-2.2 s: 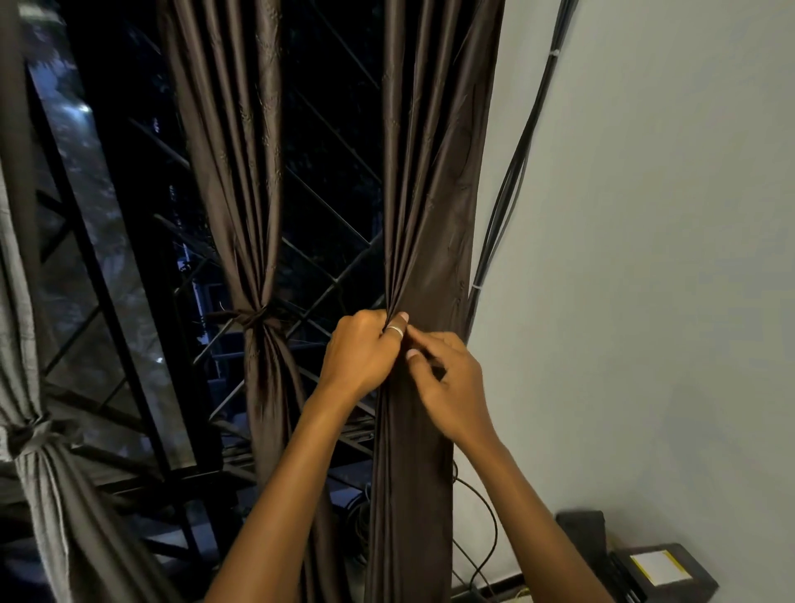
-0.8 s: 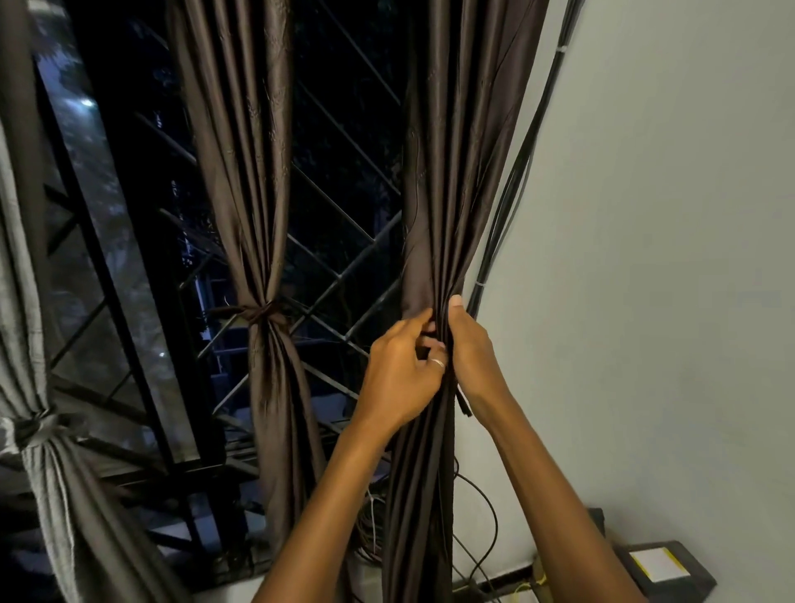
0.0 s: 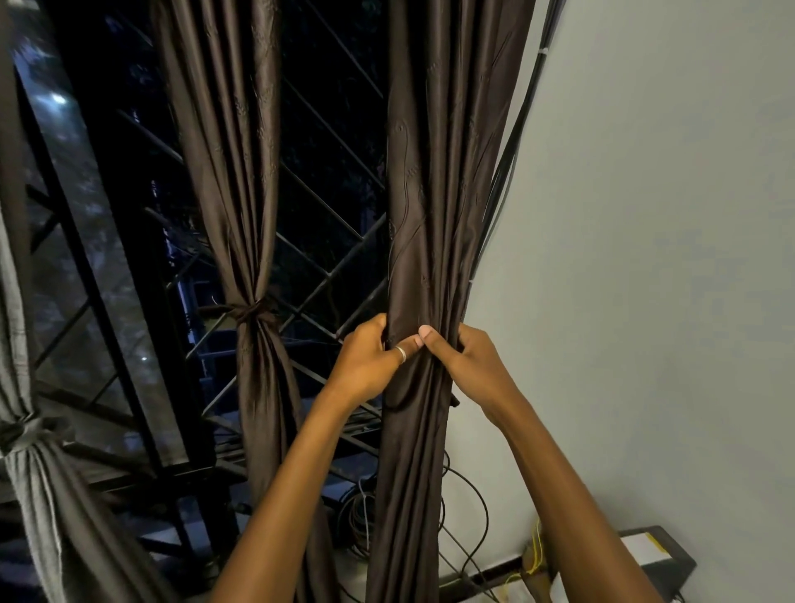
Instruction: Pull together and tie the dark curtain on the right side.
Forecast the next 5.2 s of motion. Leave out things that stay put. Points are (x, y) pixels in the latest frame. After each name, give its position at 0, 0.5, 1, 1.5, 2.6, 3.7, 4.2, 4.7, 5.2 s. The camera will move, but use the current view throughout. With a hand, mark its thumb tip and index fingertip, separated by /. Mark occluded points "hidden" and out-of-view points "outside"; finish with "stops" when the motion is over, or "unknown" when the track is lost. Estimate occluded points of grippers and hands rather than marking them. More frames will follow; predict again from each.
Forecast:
dark brown curtain: (425, 311) (425, 313) (425, 316) (423, 318) (420, 315) (413, 343) (417, 342) (419, 349) (412, 341)
brown fabric curtain tie: (453, 399) hidden hidden hidden (436, 350) (418, 357) (422, 360) (428, 374) (408, 356)
left hand: (420, 336)/(414, 318) (417, 341)/(420, 324) (421, 341)/(425, 319) (418, 339)/(422, 323) (411, 345)/(403, 341) (404, 356)/(410, 363) (406, 359)/(412, 365) (411, 369)/(415, 384) (418, 381)/(406, 387)
right hand: (423, 325)/(420, 329) (419, 336)/(410, 337) (417, 335)/(412, 327) (414, 336)/(417, 333) (448, 341)/(443, 342) (402, 397)/(408, 372) (402, 410)/(401, 392) (436, 373)/(423, 367) (411, 351)/(414, 342)

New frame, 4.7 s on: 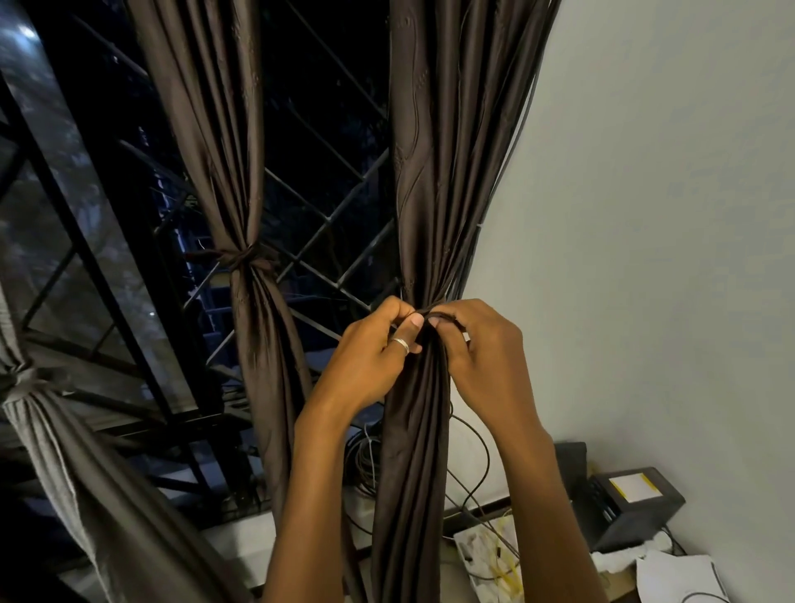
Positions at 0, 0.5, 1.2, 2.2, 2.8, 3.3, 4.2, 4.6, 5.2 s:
dark brown curtain: (425, 292) (422, 283) (434, 278) (437, 277) (432, 286) (429, 286) (422, 297) (417, 296) (296, 602)
brown fabric curtain tie: (435, 318) (414, 299) (427, 280) (427, 295) (427, 310) (426, 307) (423, 313) (416, 312) (414, 287)
left hand: (417, 313)/(421, 329) (424, 326)/(411, 332) (417, 315)/(417, 322) (418, 313)/(407, 315) (421, 289)/(404, 297) (420, 299)/(410, 291) (403, 307)/(403, 298) (380, 308)/(378, 298) (377, 320)/(383, 316)
right hand: (444, 317)/(429, 312) (417, 293)/(420, 285) (416, 281)/(422, 290) (421, 299)/(423, 284) (429, 326)/(427, 309) (436, 319)/(427, 308) (445, 320)/(431, 309) (462, 320)/(448, 308) (463, 324)/(462, 311)

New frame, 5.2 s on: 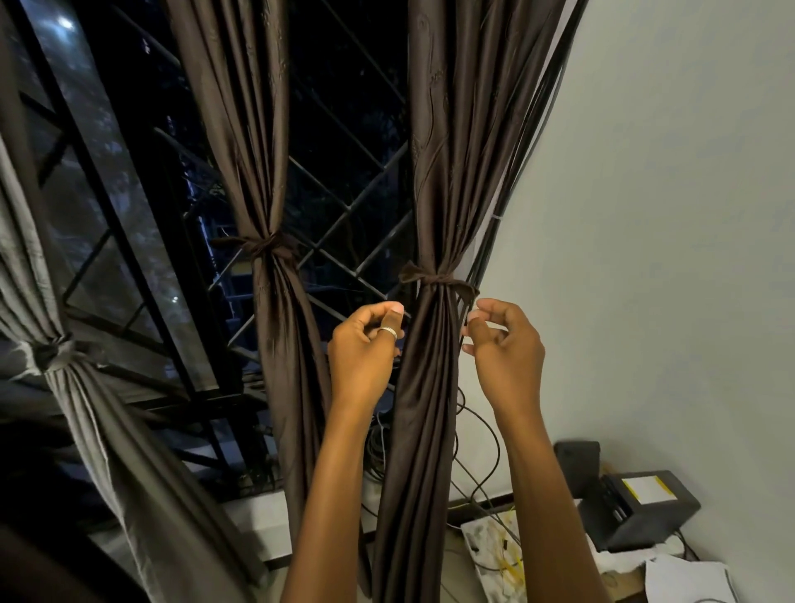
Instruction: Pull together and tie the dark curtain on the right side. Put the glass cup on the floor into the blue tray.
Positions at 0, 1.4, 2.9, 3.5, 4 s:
left hand: (394, 307)/(400, 304) outside outside outside outside
right hand: (479, 315)/(478, 302) (165, 539)/(150, 544) outside outside outside

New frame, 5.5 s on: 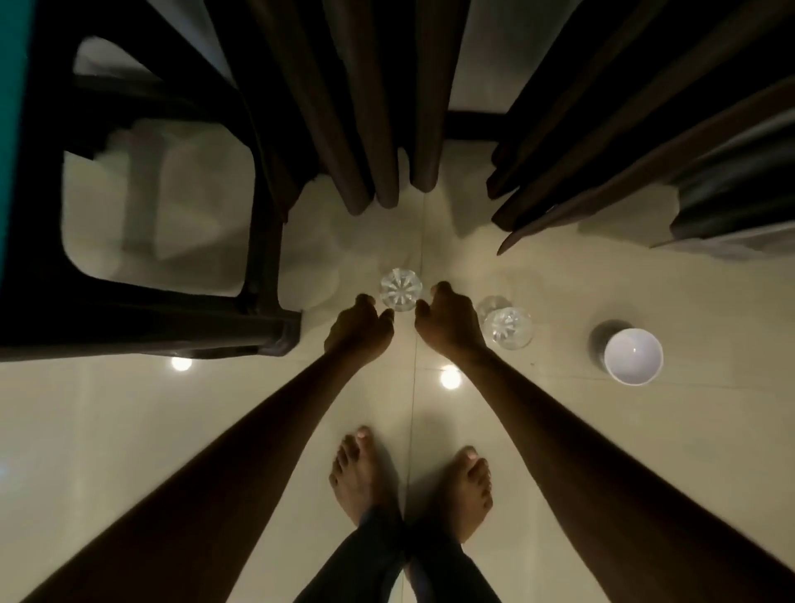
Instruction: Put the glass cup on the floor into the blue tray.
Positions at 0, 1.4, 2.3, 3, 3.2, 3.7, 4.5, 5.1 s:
clear glass cup: (401, 288) (437, 328) hidden hidden hidden hidden hidden hidden
left hand: (389, 308)/(371, 299) (397, 341)/(398, 302) unknown
right hand: (418, 302)/(432, 296) (472, 345)/(462, 325) unknown

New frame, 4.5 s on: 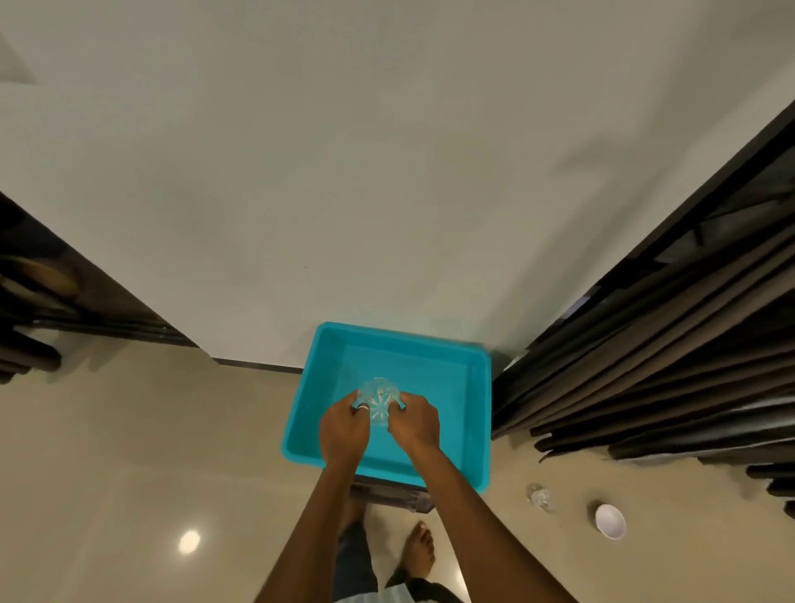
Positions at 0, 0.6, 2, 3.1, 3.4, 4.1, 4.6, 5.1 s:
clear glass cup: (379, 400) (355, 357) stops
left hand: (358, 404)/(359, 397) (340, 366)/(348, 355) (366, 386)/(359, 380) (458, 499)/(449, 485) (494, 498)/(485, 485) (657, 525)/(647, 514) (687, 539)/(677, 532) (626, 508)/(615, 502)
right hand: (394, 401)/(393, 401) (360, 366)/(357, 355) (384, 388)/(391, 379) (500, 529)/(493, 530) (542, 541)/(532, 536) (706, 551)/(698, 544) (731, 553)/(713, 551) (666, 517)/(664, 522)

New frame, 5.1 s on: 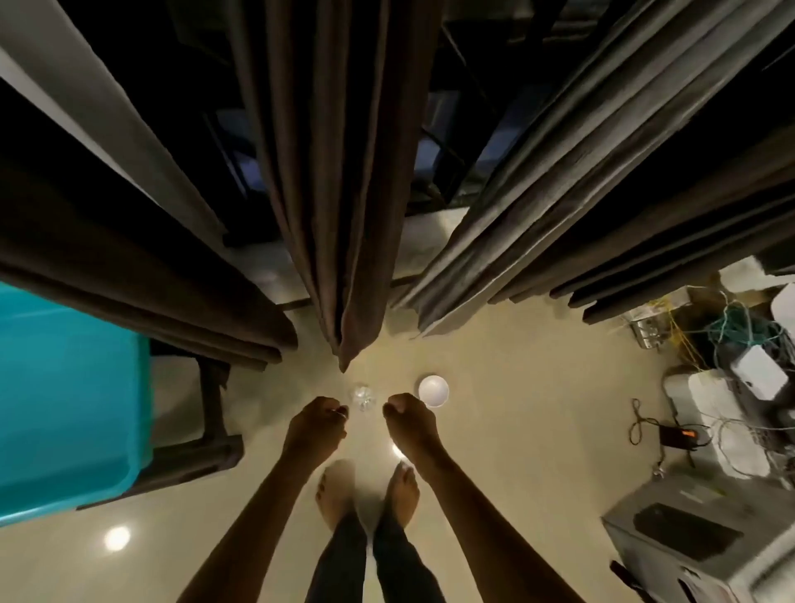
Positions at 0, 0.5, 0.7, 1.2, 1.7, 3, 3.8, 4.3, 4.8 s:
clear glass cup: (363, 397) (363, 397) (363, 397) (363, 397) (366, 398) (299, 485) outside outside outside
left hand: (344, 418)/(341, 411) (358, 395)/(352, 394) (357, 398)/(351, 396) (364, 402)/(349, 396) (360, 399)/(352, 394) (261, 531)/(261, 517) outside outside outside
right hand: (390, 411)/(382, 420) (386, 398)/(384, 392) (384, 406)/(379, 404) (379, 406)/(378, 393) (374, 397)/(373, 392) (316, 503)/(320, 466) outside outside outside

